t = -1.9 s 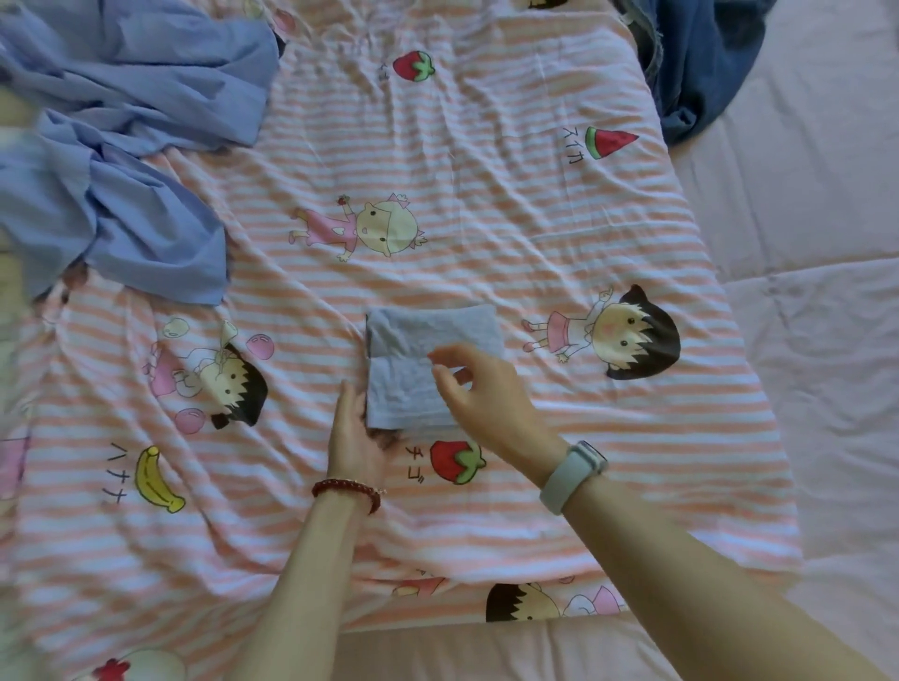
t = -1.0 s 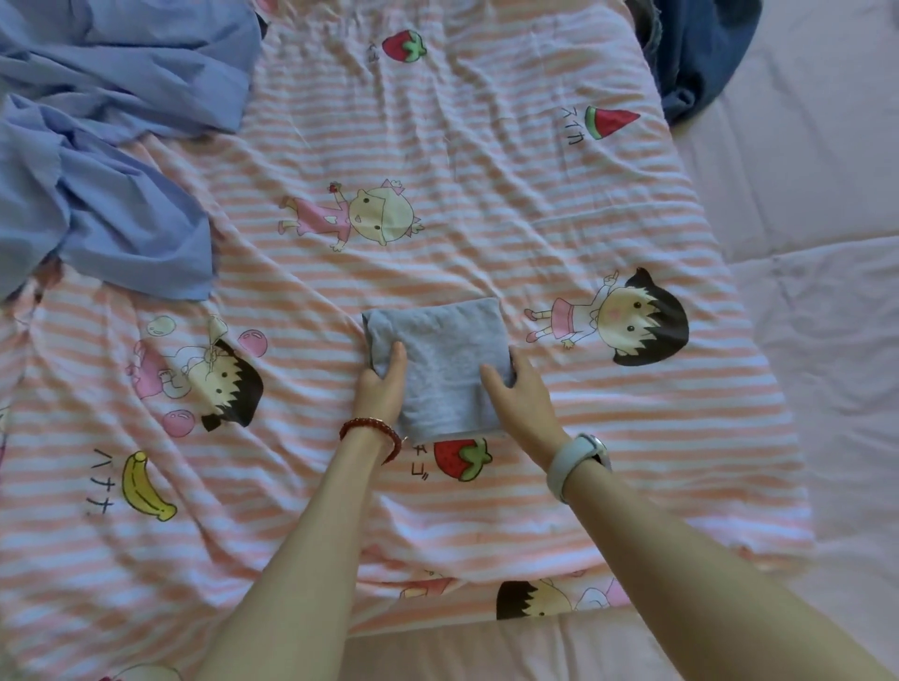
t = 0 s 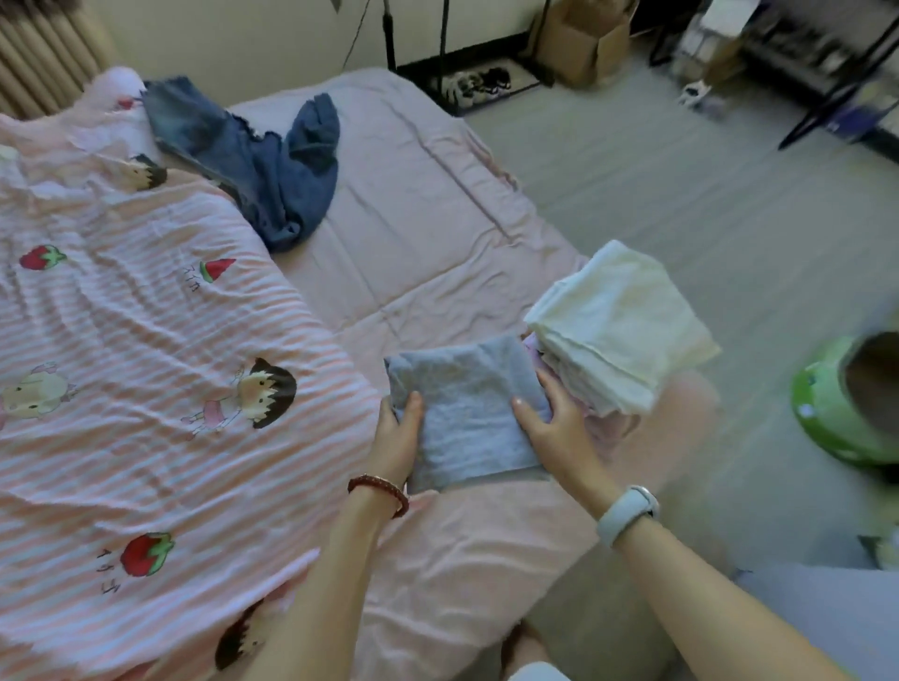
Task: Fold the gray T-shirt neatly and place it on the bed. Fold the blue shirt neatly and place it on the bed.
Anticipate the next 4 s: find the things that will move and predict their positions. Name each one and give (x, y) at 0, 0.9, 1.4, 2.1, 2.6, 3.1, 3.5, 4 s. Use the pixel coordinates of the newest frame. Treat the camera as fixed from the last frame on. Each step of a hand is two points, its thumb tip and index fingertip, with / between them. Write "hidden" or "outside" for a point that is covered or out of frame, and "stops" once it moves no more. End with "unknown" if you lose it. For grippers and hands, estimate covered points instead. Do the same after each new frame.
folded gray T-shirt: (468, 411) (652, 286) (683, 279) hidden hidden hidden hidden hidden
left hand: (416, 389)/(416, 388) (649, 333)/(606, 300) (527, 295)/(495, 290) outside outside outside outside (107, 620)/(127, 591)
right hand: (508, 394)/(510, 367) (653, 306)/(642, 273) (588, 273)/(572, 271) outside outside outside (60, 621)/(91, 623) (173, 553)/(181, 541)

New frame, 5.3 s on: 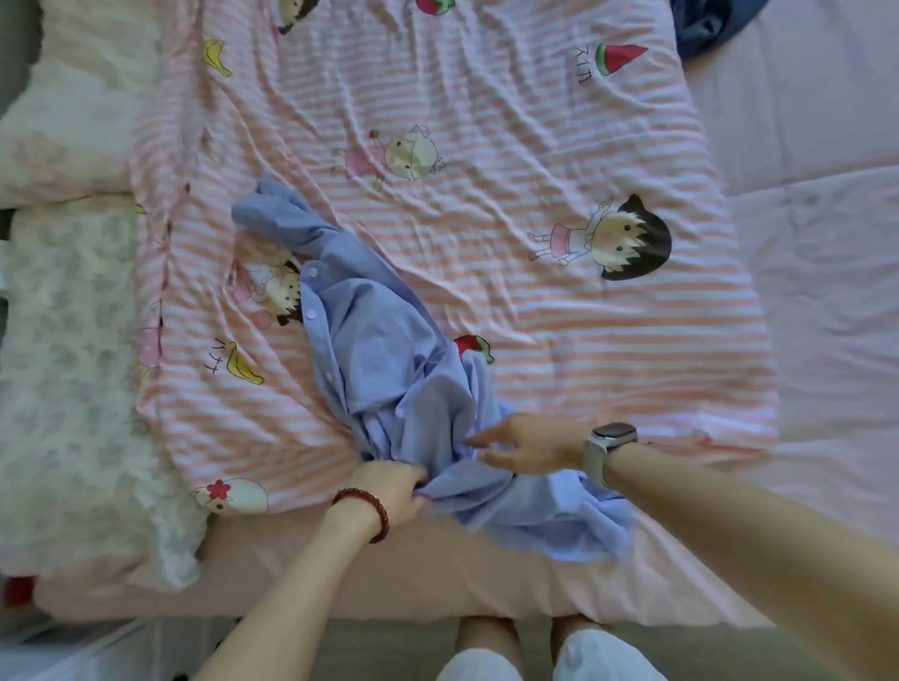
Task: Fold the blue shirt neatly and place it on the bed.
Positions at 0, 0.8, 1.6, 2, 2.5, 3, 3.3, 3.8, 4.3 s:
light blue button-up shirt: (421, 400) (414, 423) (416, 434) (391, 414) (403, 452) (443, 484) (444, 452) (537, 275) hidden
left hand: (423, 491)/(411, 491) (413, 356)/(371, 303) (293, 280)/(320, 264) (13, 200)/(22, 130) (243, 292)/(268, 258) (370, 345)/(434, 335) (398, 298)/(425, 285) outside unknown
right hand: (477, 448)/(471, 442) (464, 425)/(479, 450) (374, 262)/(348, 211) (311, 228)/(310, 152) (253, 234)/(279, 258) (406, 269)/(411, 288) (461, 159)/(473, 168) unknown

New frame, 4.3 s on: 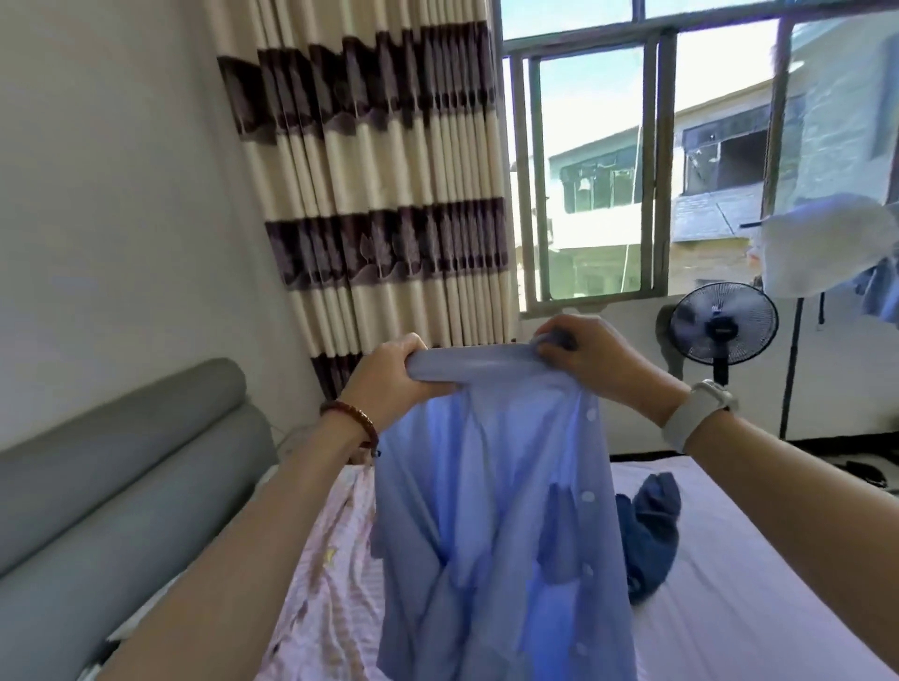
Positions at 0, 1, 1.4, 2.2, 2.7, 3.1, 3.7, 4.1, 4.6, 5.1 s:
light blue button-up shirt: (499, 513) outside hidden outside outside outside outside outside outside outside
left hand: (469, 392)/(419, 375) (275, 562)/(281, 564) outside (353, 586)/(342, 597) (403, 558)/(407, 555) outside outside outside outside outside
right hand: (538, 343)/(531, 340) (817, 475)/(799, 445) outside (538, 569)/(544, 584) (520, 553)/(520, 554) outside outside outside outside outside

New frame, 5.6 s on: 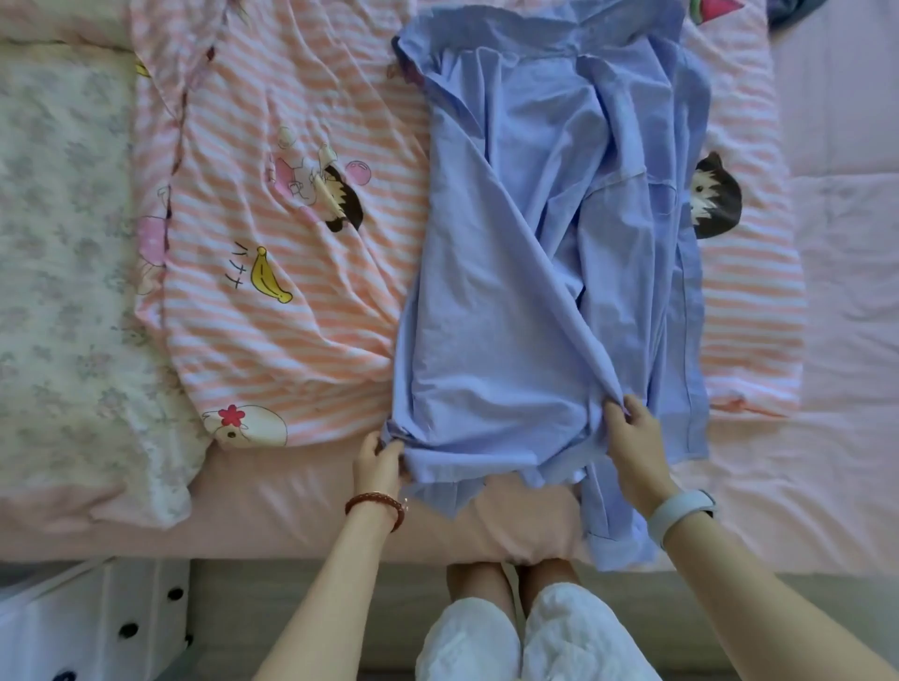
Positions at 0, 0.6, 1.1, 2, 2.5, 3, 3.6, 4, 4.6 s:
light blue button-up shirt: (551, 267) (542, 287) (546, 290) (661, 252) (675, 241) (613, 260) (581, 269) (559, 280) (588, 271)
left hand: (400, 446)/(400, 443) (316, 491)/(300, 485) (550, 388)/(546, 370) (725, 286)/(701, 251) (782, 269)/(746, 279) (663, 246)/(682, 250) (648, 264)/(656, 253) (643, 302)/(590, 278) (529, 272)/(557, 269)
right hand: (603, 401)/(609, 419) (586, 478)/(581, 456) (682, 400)/(700, 386) (876, 338)/(865, 341) (833, 335)/(848, 328) (751, 385)/(733, 369) (662, 367)/(639, 374) (773, 352)/(766, 355) (708, 281)/(740, 270)

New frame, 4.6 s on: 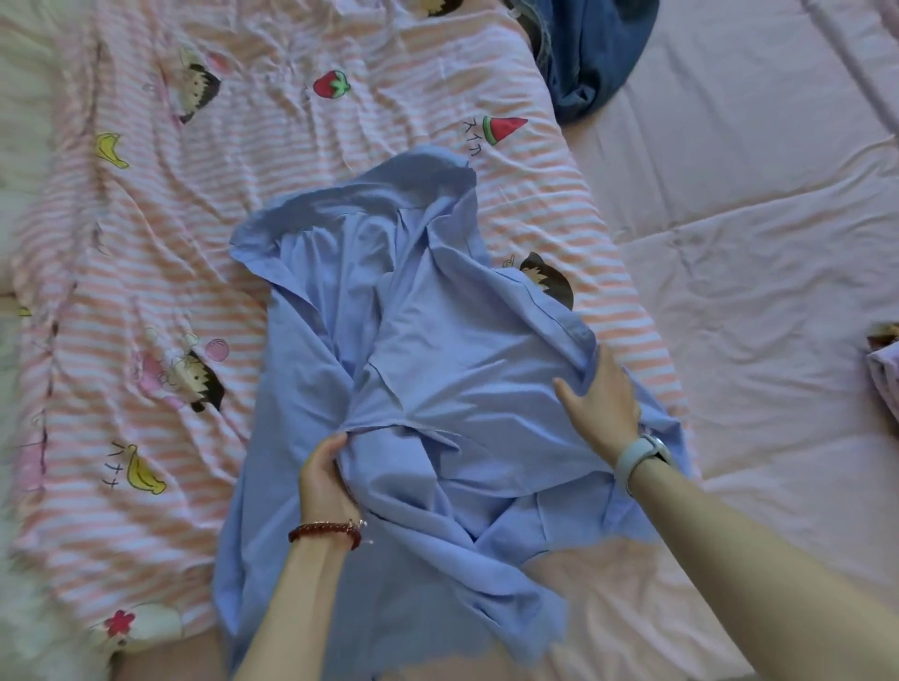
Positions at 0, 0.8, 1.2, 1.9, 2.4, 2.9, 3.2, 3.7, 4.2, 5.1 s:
light blue button-up shirt: (414, 407) (373, 458) (360, 456) (326, 478) (314, 483) (339, 476) (345, 479) (301, 482) outside hidden
left hand: (350, 426)/(377, 416) (426, 400)/(370, 399) (308, 415)/(331, 399) (264, 454)/(286, 457) (248, 468)/(273, 458) (252, 475)/(250, 483) (282, 431)/(250, 412) (251, 350)/(255, 372) outside unknown
right hand: (553, 376)/(592, 352) (484, 474)/(473, 459) (404, 421)/(386, 399) (377, 450)/(389, 404) (326, 469)/(324, 447) (425, 428)/(435, 434) (419, 411)/(406, 411) (347, 342)/(290, 276) (154, 431)/(171, 410) unknown

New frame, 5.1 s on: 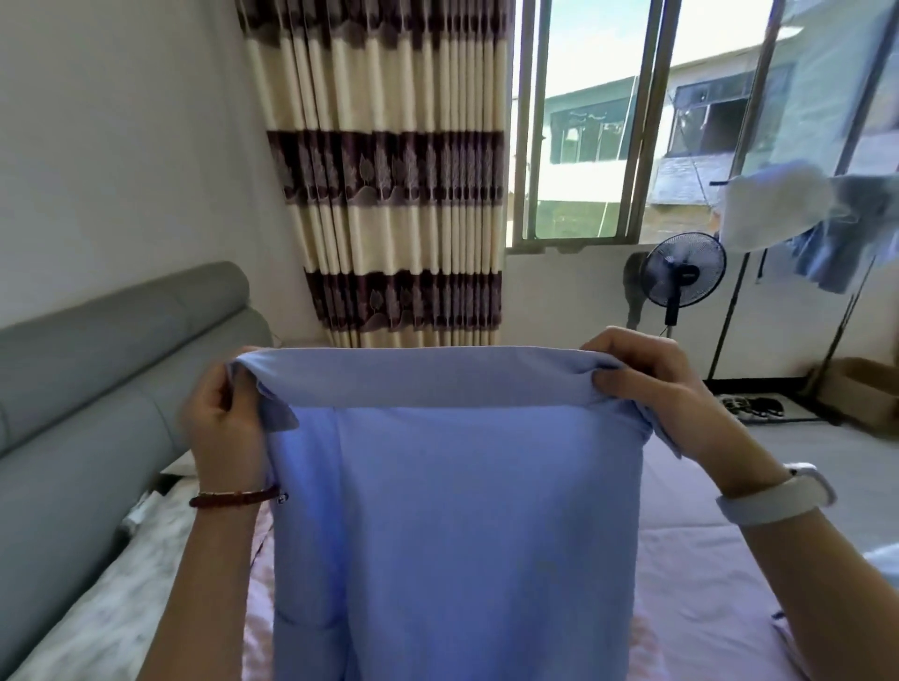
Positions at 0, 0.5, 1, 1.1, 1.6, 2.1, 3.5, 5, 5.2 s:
light blue button-up shirt: (457, 520) (440, 492) (427, 496) (429, 490) (430, 538) (438, 570) (471, 597) (465, 580) (470, 576)
left hand: (244, 360)/(269, 385) (311, 368)/(319, 366) (372, 406)/(372, 411) (376, 405)/(374, 412) (374, 477)/(366, 471) (325, 586)/(299, 598) outside (490, 647)/(497, 650) (473, 644)/(479, 648)
right hand: (589, 381)/(577, 382) (517, 376)/(519, 388) (488, 401)/(489, 405) (484, 399)/(486, 401) (459, 467)/(462, 455) (395, 576)/(389, 575) (477, 638)/(485, 648) (573, 660)/(573, 660) (548, 639)/(553, 636)

